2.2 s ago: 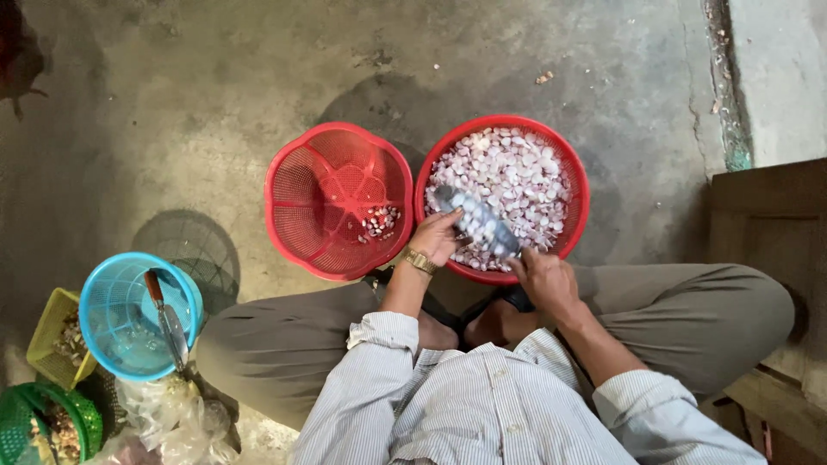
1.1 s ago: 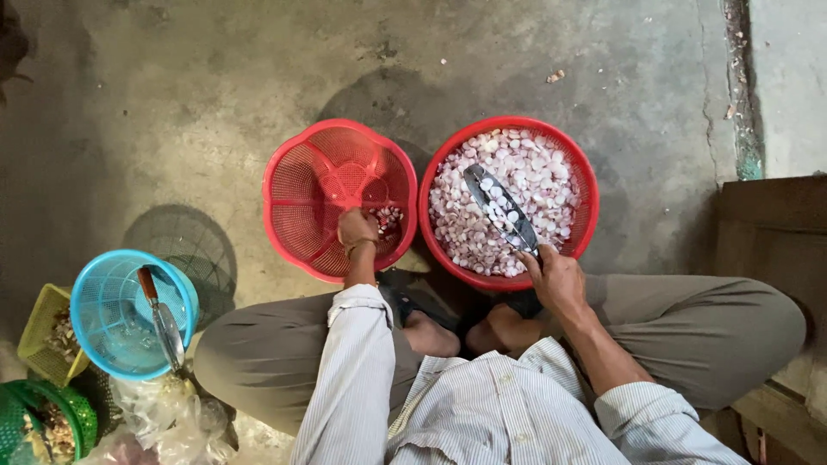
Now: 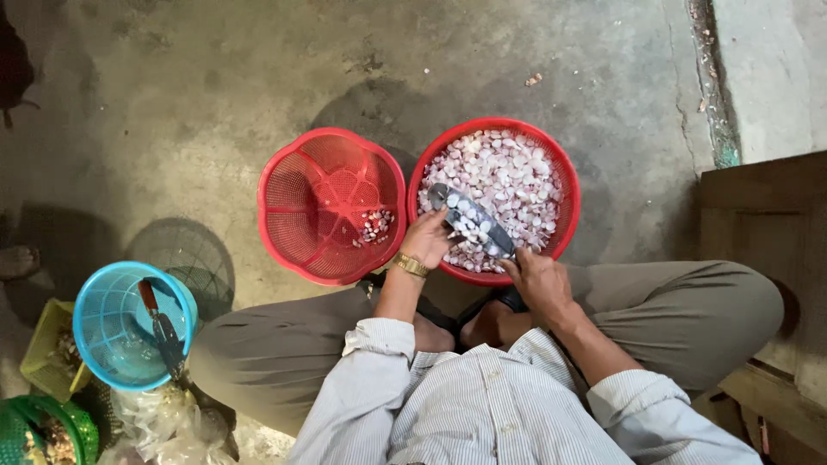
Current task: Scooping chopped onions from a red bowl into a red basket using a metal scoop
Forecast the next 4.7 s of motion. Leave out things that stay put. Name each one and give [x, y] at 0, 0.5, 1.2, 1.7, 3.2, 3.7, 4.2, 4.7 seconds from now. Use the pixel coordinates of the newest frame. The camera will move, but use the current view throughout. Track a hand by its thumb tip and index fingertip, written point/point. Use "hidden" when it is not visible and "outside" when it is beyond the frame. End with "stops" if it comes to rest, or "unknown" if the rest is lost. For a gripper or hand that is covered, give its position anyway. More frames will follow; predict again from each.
dark metal slicing knife: [474, 221] [481, 218] [491, 212] [472, 221] [492, 205] [489, 209] [474, 216] [479, 209]
left hand: [449, 204]/[446, 209] [461, 208]/[458, 213] [367, 224]/[363, 219] [407, 193]/[406, 193] [385, 197]/[386, 192] [380, 223]/[377, 220] [378, 209]/[378, 205] [432, 203]/[433, 201]
right hand: [506, 265]/[522, 268] [510, 264]/[525, 264] [512, 257]/[527, 265] [504, 264]/[520, 266] [522, 250]/[532, 234] [516, 252]/[528, 238] [503, 260]/[514, 249] [506, 257]/[518, 253]

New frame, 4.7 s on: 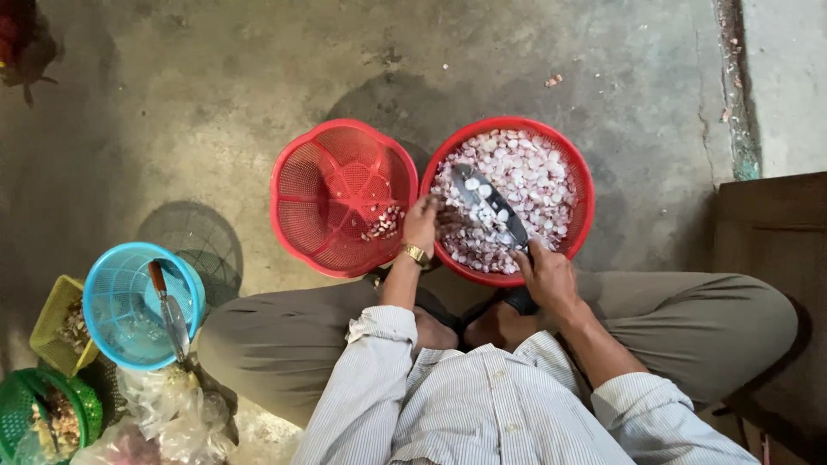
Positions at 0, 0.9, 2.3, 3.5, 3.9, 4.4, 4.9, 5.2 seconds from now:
left hand: [444, 199]/[444, 197] [465, 206]/[469, 211] [390, 224]/[377, 220] [375, 217]/[375, 220] [411, 185]/[406, 193] [457, 197]/[459, 213] [466, 204]/[460, 216] [470, 207]/[467, 215]

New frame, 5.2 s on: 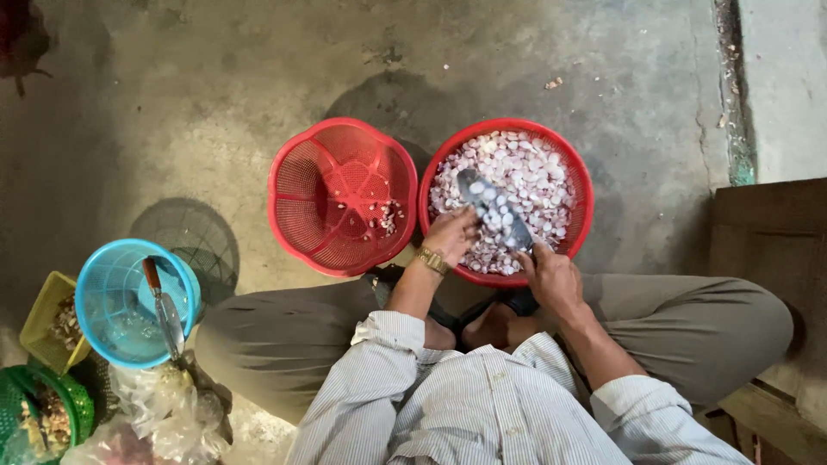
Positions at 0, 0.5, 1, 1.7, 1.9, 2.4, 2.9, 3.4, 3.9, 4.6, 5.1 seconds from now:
dark metal slicing knife: [496, 211] [492, 213] [513, 197] [510, 203] [507, 202] [493, 215] [494, 209] [497, 207] stops
left hand: [472, 205]/[469, 212] [473, 196]/[473, 208] [488, 210]/[491, 214] [371, 221]/[371, 223] [374, 197]/[374, 204] [443, 200]/[446, 203] [471, 201]/[470, 211] [473, 205]/[470, 213] [483, 212]/[481, 219] [380, 224]/[383, 222] [382, 216]/[380, 216]
right hand: [522, 256]/[534, 259] [520, 261]/[532, 258] [532, 250]/[544, 247] [532, 248]/[546, 236] [526, 251]/[541, 242] [520, 260]/[531, 251] [518, 253]/[534, 259] [520, 253]/[534, 258] [522, 256]/[534, 256] [529, 253]/[542, 240] [527, 255]/[539, 242]

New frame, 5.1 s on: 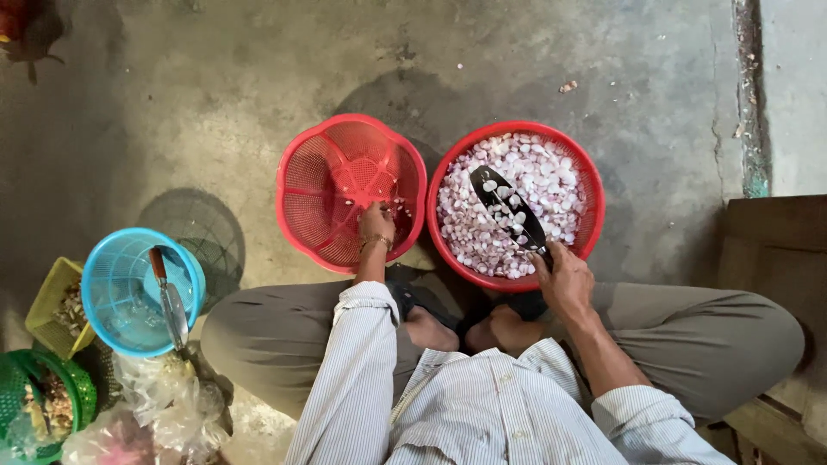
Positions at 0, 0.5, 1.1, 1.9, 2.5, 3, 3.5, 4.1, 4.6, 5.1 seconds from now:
dark metal slicing knife: [509, 211] [502, 212] [490, 224] [522, 198] [517, 206] [512, 207] [504, 204] [492, 214] [494, 212] [507, 204]
left hand: [388, 213]/[386, 213] [408, 188]/[405, 194] [469, 198]/[465, 210] [500, 222]/[494, 224] [379, 228]/[382, 227] [391, 216]/[387, 216] [442, 196]/[440, 197] [465, 198]/[467, 212] [473, 197]/[470, 206] [506, 194]/[492, 177]
right hand: [533, 259]/[546, 247] [524, 261]/[537, 250] [521, 269]/[535, 268] [542, 252]/[556, 242] [540, 256]/[552, 242] [534, 258]/[547, 245] [525, 253]/[533, 246] [521, 260]/[531, 253] [521, 258]/[533, 257] [529, 254]/[540, 237]

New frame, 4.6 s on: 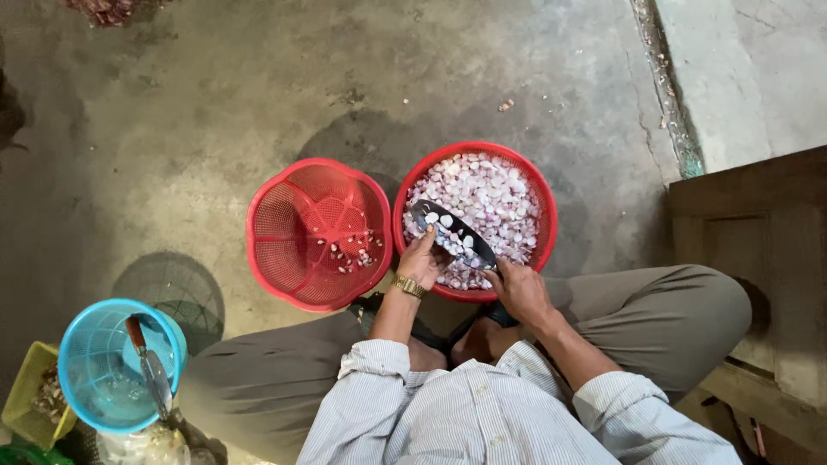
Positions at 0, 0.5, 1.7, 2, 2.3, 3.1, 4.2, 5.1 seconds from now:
dark metal slicing knife: [455, 234] [465, 225] [481, 211] [481, 220] [472, 223] [454, 227] [457, 246] [455, 244]
left hand: [433, 223]/[433, 231] [462, 216]/[446, 202] [455, 244]/[454, 236] [344, 249]/[319, 253] [344, 248]/[345, 252] [368, 214]/[365, 205] [430, 235]/[435, 245] [438, 237]/[434, 242]
right hand: [487, 274]/[498, 271] [493, 268]/[501, 251] [508, 263]/[516, 243] [504, 267]/[514, 251] [501, 271]/[509, 253] [483, 271]/[494, 268] [484, 287]/[496, 291] [485, 288]/[496, 282]

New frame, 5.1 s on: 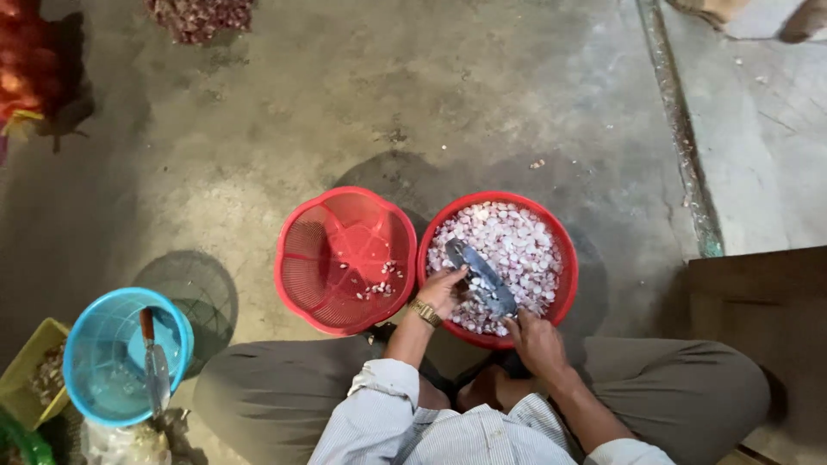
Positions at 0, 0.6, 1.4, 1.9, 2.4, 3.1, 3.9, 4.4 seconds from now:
dark metal slicing knife: [482, 276] [506, 264] [493, 272] [490, 271] [477, 274] [489, 271] stops
left hand: [469, 267]/[463, 272] [426, 247]/[422, 246] [393, 279]/[390, 276] [405, 252]/[406, 251] [452, 260]/[454, 273] [455, 262]/[450, 261] [389, 276]/[385, 278] [393, 262]/[388, 268]
right hand: [507, 323]/[518, 319] [522, 310]/[535, 318] [513, 315]/[525, 322] [511, 317]/[523, 316] [506, 318]/[519, 317] [510, 317]/[524, 320] [512, 315]/[522, 316] [508, 316]/[518, 309]

